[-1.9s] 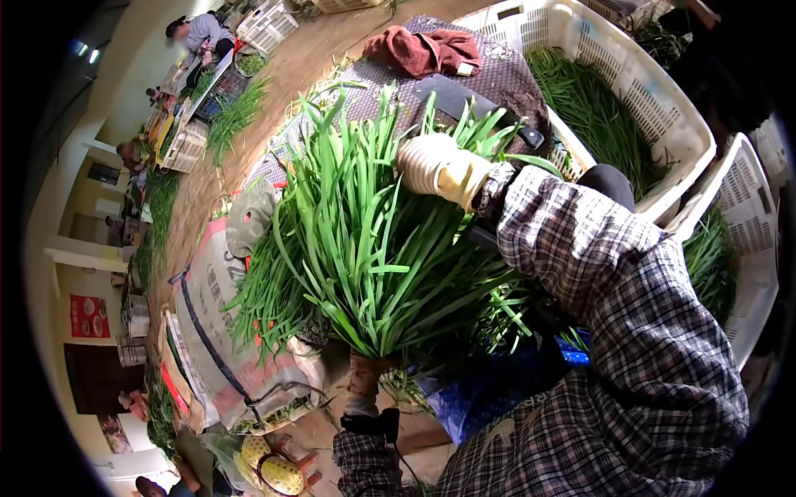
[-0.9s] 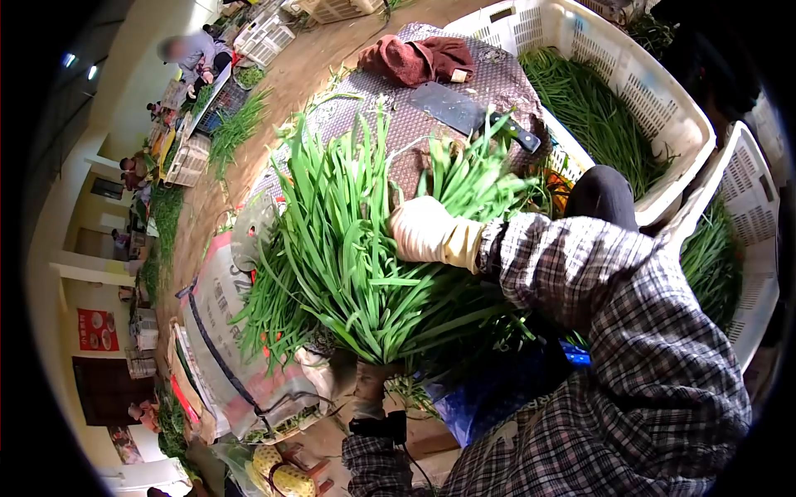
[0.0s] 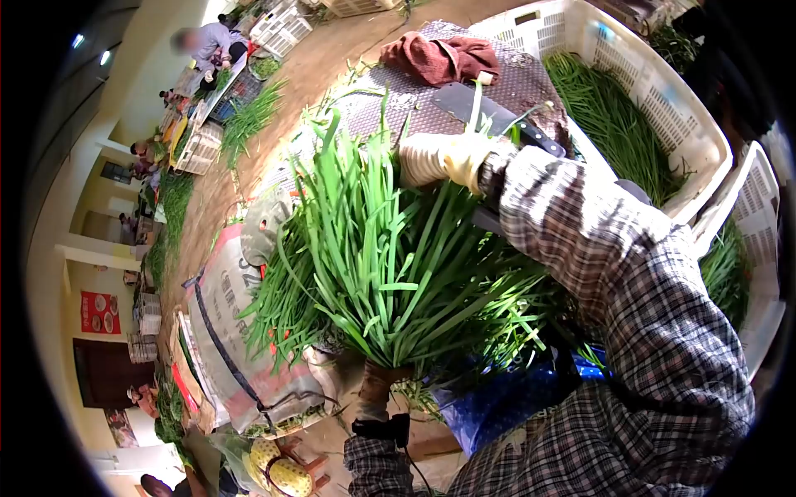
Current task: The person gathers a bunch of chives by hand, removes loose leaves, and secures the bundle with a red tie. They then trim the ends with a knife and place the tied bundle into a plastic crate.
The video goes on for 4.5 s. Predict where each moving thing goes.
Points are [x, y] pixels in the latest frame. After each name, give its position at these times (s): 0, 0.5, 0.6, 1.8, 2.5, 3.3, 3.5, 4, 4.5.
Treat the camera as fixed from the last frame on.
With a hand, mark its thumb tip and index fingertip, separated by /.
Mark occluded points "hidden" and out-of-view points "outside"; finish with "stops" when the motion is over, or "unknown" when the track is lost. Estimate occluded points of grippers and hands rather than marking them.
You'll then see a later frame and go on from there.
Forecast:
large bunch of green chives: [379, 267] [383, 266] [391, 265] [393, 266] [397, 277] [399, 257] [399, 261] [400, 247] [394, 283]
left hand: [409, 360]/[401, 336] [424, 364]/[404, 335] [421, 359]/[407, 333] [412, 355]/[404, 337] [421, 361]/[411, 336] [397, 342]/[404, 329] [392, 350]/[395, 329] [420, 367]/[383, 341] [388, 379]/[400, 363]
right hand: [417, 169]/[417, 166] [429, 222]/[429, 215] [429, 216]/[432, 212] [473, 88]/[456, 78] [396, 227]/[397, 224] [514, 106]/[504, 99] [542, 69]/[538, 64] [403, 382]/[405, 359] [432, 350]/[416, 316]

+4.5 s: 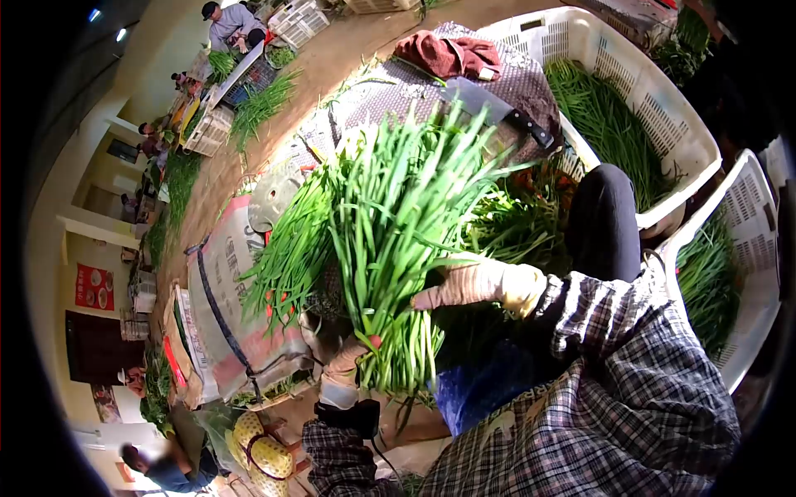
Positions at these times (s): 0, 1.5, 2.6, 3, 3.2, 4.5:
large bunch of green chives: [392, 242] [412, 249] [308, 89] [354, 8] [356, 23] [348, 60]
left hand: [379, 338]/[391, 325] [399, 311]/[388, 285] [245, 18]/[294, 15] [385, 45]/[360, 12] [371, 13]/outside outside
right hand: [423, 301]/[410, 272] [441, 221]/[424, 226] outside [359, 21]/outside outside [531, 122]/[524, 109]

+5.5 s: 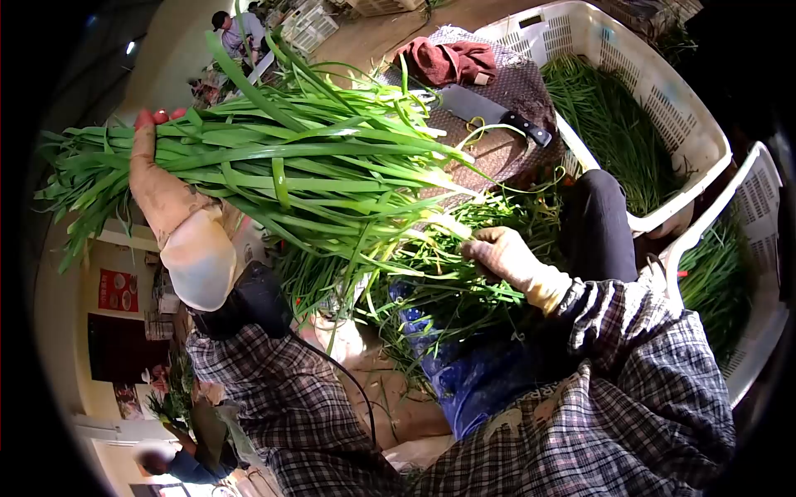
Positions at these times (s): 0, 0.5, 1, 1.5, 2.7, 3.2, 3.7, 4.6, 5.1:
large bunch of green chives: [280, 168] [267, 191] [263, 185] [243, 199] [276, 166] [252, 177] [260, 169] [263, 172] [293, 205]
left hand: [149, 115]/[171, 110] [108, 163]/[136, 150] [108, 154]/[131, 134] [101, 172]/[119, 167] [99, 157]/[118, 136] [122, 186]/[111, 164] [114, 174]/[107, 155] [97, 161]/[104, 143] [121, 190]/[133, 172]
right hand: [467, 249]/[470, 255] [430, 232]/[397, 185] [405, 202]/[395, 195] [471, 290]/[460, 239] [435, 256]/[385, 247] [501, 272]/[496, 245] [475, 229]/[479, 240] [506, 263]/[499, 219] [445, 224]/[431, 225]

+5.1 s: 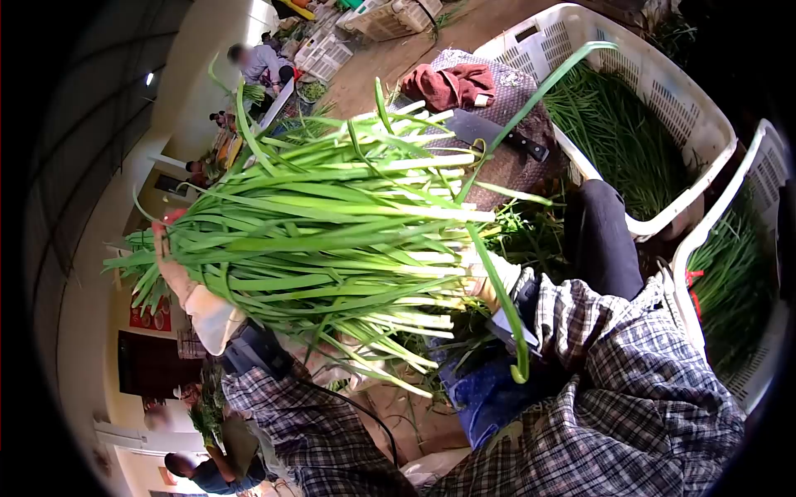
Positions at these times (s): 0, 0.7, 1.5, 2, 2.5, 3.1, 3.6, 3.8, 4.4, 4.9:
large bunch of green chives: [311, 236] [306, 252] [295, 271] [288, 269] [285, 283] [305, 301] [294, 323] [293, 323] [311, 351] [314, 359]
left hand: [157, 228]/[166, 213] [176, 249]/[187, 239] [149, 250]/[159, 251] [152, 254]/[165, 257] [144, 283]/[158, 285] [156, 290]/[171, 294] [159, 344]/[167, 341] [163, 339]/[171, 335] [182, 399]/[175, 375] [185, 397]/[184, 383]
right hand: [449, 247]/[436, 249] [544, 308]/[541, 297] [412, 280]/[394, 266] [418, 280]/[422, 229] [490, 295]/[490, 244] [401, 258]/[385, 252] [514, 302]/[499, 252] [377, 282]/[367, 234] [390, 279]/[399, 237] [505, 284]/[478, 231]

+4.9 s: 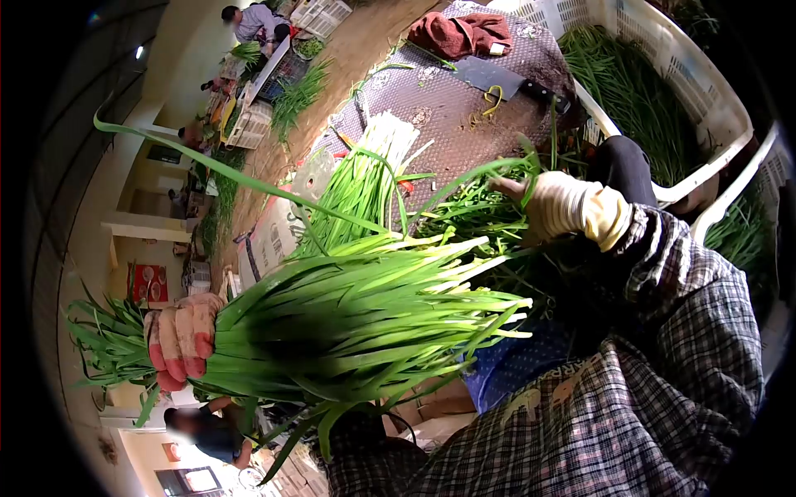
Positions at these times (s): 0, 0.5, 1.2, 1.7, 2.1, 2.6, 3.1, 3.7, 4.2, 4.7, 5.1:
large bunch of green chives: [317, 323] [325, 321] [341, 256] [326, 272] [310, 284] [286, 272] [343, 279] [381, 242] [386, 240] [382, 239] [380, 235]
left hand: [168, 380]/[166, 363] [151, 366]/[153, 347] [185, 199]/[199, 195] [168, 234]/[181, 236] [161, 262]/[170, 257] [148, 253]/[156, 255] [220, 244]/[230, 244] [320, 195]/[326, 199] stops
right hand: [527, 239]/[498, 180] [518, 238]/[514, 230] [477, 216]/[444, 240] [453, 256]/[415, 244] [470, 276]/[467, 279] [472, 266]/[435, 228] [544, 212]/[533, 199] [379, 134]/[373, 127] [373, 144]/[372, 136] [389, 149]/[382, 148] [394, 138]/[394, 133]

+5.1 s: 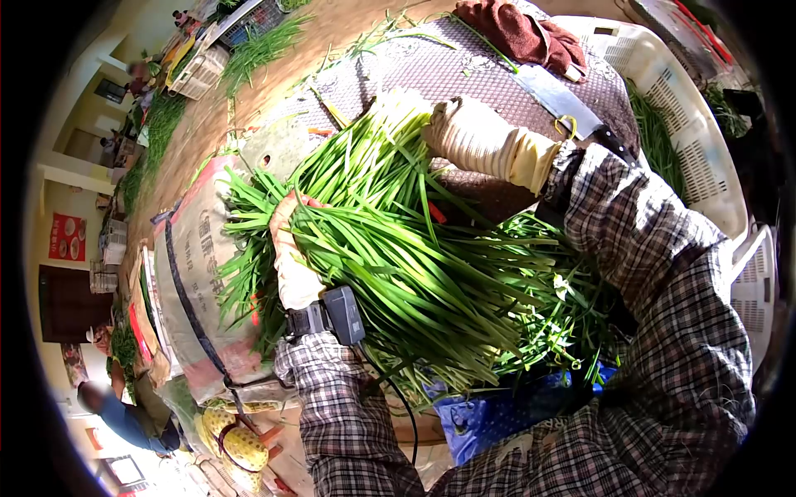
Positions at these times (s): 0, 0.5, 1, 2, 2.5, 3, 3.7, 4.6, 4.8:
right hand: [432, 134]/[431, 126] [556, 195]/[550, 187] [432, 143]/[420, 140] outside [399, 108]/[396, 101] [408, 107]/[401, 103] [394, 116]/[390, 111] [515, 161]/[497, 155] [492, 187]/[491, 180]

